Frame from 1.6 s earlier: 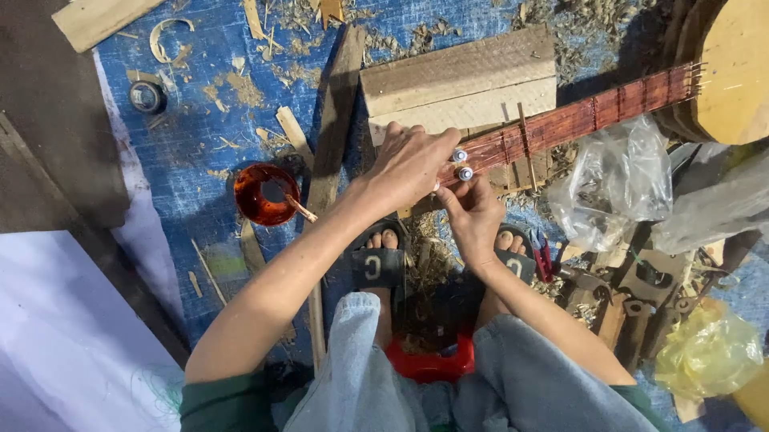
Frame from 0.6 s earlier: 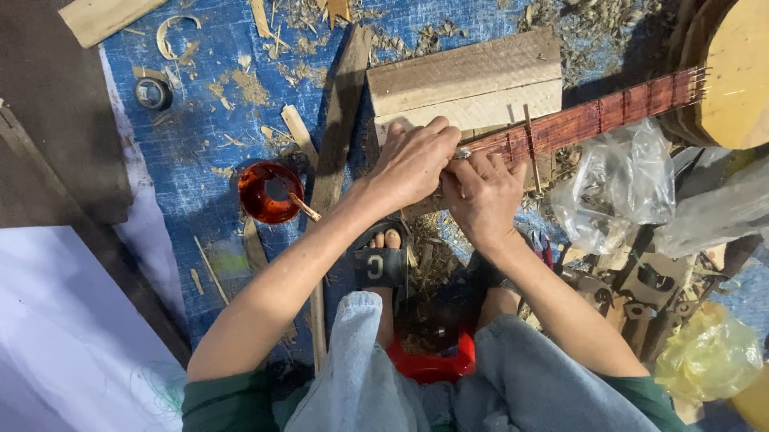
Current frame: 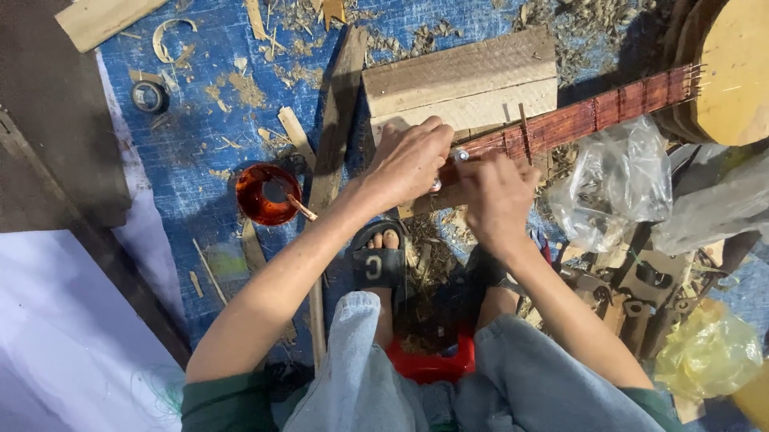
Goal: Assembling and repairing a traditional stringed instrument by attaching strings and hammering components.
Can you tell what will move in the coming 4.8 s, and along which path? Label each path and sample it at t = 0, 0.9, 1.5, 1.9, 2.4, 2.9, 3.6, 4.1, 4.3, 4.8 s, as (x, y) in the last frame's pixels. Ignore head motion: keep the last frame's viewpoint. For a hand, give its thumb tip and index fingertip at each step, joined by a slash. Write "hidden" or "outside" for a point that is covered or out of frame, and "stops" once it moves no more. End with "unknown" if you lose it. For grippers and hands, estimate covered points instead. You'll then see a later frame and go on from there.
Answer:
thin instrument string: (457, 166) (472, 182) (478, 159) (575, 206) (582, 219) (493, 194) hidden hidden hidden hidden
right hand: (468, 175)/(471, 172) (464, 192)/(479, 188) (490, 157)/(501, 158) (651, 213)/(640, 224) outside (521, 205)/(523, 195) (465, 171)/(465, 176) (464, 167)/(465, 172) (467, 170)/(465, 173) (457, 179)/(462, 182)

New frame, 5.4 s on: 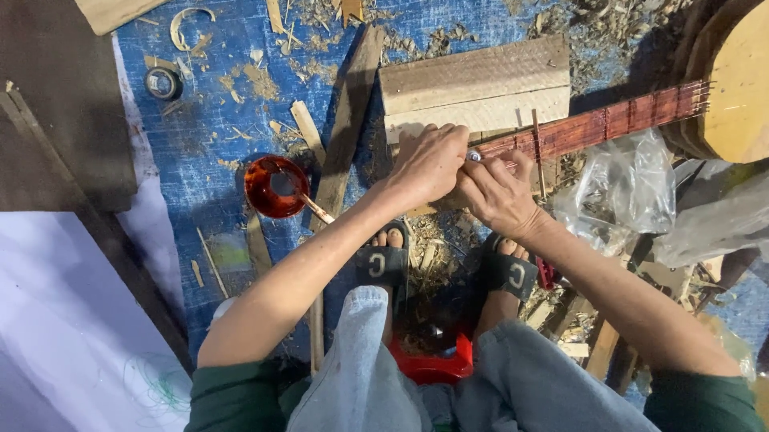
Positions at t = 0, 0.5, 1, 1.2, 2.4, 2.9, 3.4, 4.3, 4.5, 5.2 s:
thin instrument string: hidden (515, 178) (504, 163) (500, 161) (464, 215) (458, 216) (454, 213) (441, 167) (449, 174) hidden
left hand: (460, 160)/(456, 161) (458, 161)/(460, 165) (463, 173)/(466, 165) (462, 174)/(475, 168) (447, 197)/(451, 201) (438, 194)/(445, 202) (441, 198)/(438, 200) (432, 173)/(428, 178) (432, 175)/(431, 180) (434, 185)/(429, 175)
right hand: (469, 180)/(462, 176) (573, 172)/(560, 163) (692, 249)/(723, 240) (514, 208)/(531, 166) (468, 221)/(470, 230) (453, 227)/(457, 234) (454, 223)/(457, 229) (455, 139)/(459, 142) (465, 167)/(469, 172) (444, 176)/(459, 187)

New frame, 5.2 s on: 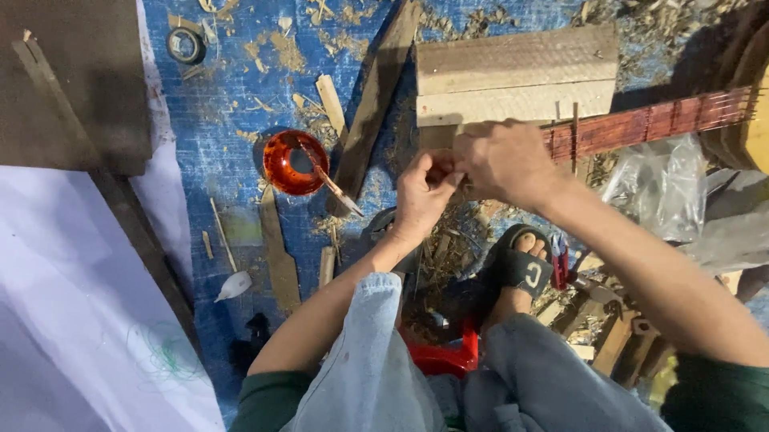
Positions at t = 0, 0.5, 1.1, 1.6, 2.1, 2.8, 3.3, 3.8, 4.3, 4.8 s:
thin instrument string: hidden hidden (460, 147) (487, 130) (493, 120) (499, 181) (448, 187) (448, 184) (454, 168) (455, 165)
left hand: (464, 171)/(459, 160) (468, 174)/(457, 162) (452, 154)/(450, 147) (464, 157)/(469, 153) (443, 147)/(473, 149) (453, 155)/(452, 158) (457, 171)/(451, 166) (450, 173)/(443, 171) (455, 174)/(450, 172) (453, 173)/(451, 170)
right hand: (476, 163)/(489, 175) (451, 190)/(459, 191) (464, 130)/(476, 137) (511, 99)/(514, 104) (517, 95)/(518, 103) (529, 206)/(526, 205) (442, 211)/(436, 208) (435, 210)/(430, 209) (427, 213)/(427, 204) (427, 214)/(422, 194)

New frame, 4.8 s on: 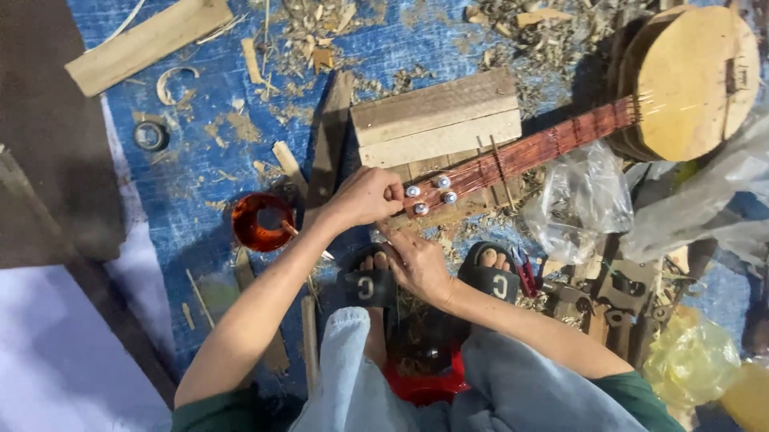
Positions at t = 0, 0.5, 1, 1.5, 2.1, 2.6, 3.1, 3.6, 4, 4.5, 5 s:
thin instrument string: (401, 199) (402, 203) (403, 203) (408, 195) (404, 201) (410, 199) (407, 201) (410, 198) (398, 197) (379, 194) (359, 186)
left hand: (402, 206)/(401, 204) (400, 205)/(397, 204) (400, 198)/(395, 201) (396, 194)/(393, 205) (398, 202)/(396, 209) (401, 203)/(400, 209) (403, 200)/(398, 211) (406, 198)/(398, 210) (404, 202)/(394, 212) (390, 188)/(389, 191) (348, 182)/(347, 195)
right hand: (385, 246)/(376, 229) (382, 248)/(381, 235) (387, 254)/(395, 255) (420, 180)/(425, 180) (407, 200)/(412, 194) (411, 190)/(415, 189) (405, 199)/(411, 201) (418, 189)/(422, 183) (383, 183)/(385, 178) (365, 183)/(372, 179) (371, 191)/(378, 186)

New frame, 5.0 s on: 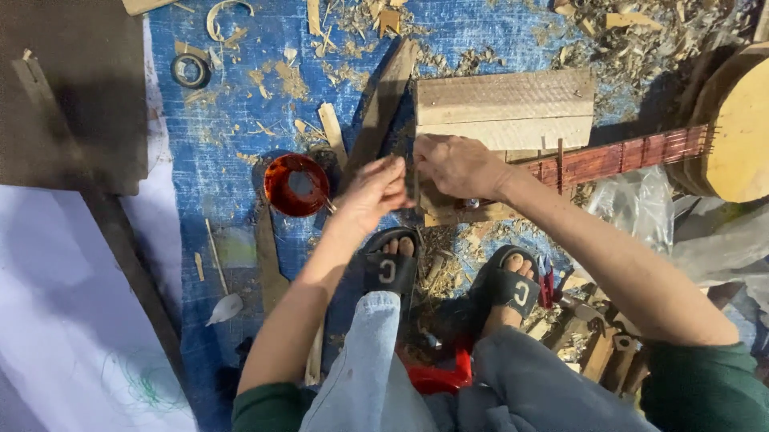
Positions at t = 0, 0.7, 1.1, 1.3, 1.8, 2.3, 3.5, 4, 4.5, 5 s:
thin instrument string: (411, 166) (442, 178) (442, 173) (437, 170) (436, 167) (434, 167) (431, 242) (438, 236) (478, 193) (467, 190)
left hand: (402, 159)/(398, 173) (367, 151)/(364, 157) (365, 133)/(358, 153) (372, 133)/(367, 152) (388, 139)/(385, 157) (383, 140)/(381, 157) (436, 237)/(427, 258) (452, 177)/(437, 183) (458, 197)/(451, 198) (455, 198)/(448, 199)
right hand: (423, 173)/(429, 169) (566, 190)/(553, 204) (567, 176)/(548, 190) (553, 172)/(537, 185) (537, 178)/(528, 188) (534, 179)/(527, 188) (436, 235)/(427, 234) (448, 266)/(437, 264) (499, 208)/(499, 206) (489, 175)/(485, 177)

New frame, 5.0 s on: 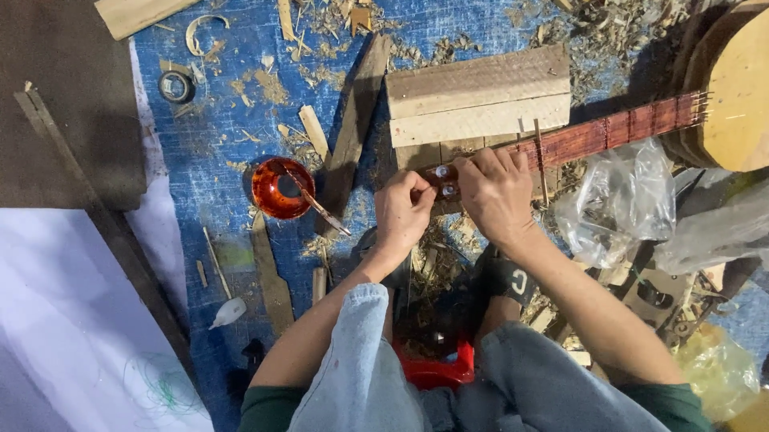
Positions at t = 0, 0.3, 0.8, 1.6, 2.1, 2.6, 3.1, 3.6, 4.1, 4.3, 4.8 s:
thin instrument string: (445, 181) (443, 179) (448, 179) (447, 180) (448, 178) (454, 169) stops
left hand: (434, 190)/(428, 192) (434, 191)/(427, 194) (433, 190)/(427, 193) (434, 193)/(427, 198) (432, 193)/(435, 190) (432, 198)/(453, 179) (431, 202)/(453, 175) (429, 203)/(452, 177) stops
right hand: (465, 164)/(461, 167) (463, 154)/(465, 164) (476, 168)/(472, 178) (471, 169)/(469, 179) (470, 170)/(468, 177) (474, 166)/(470, 171) stops

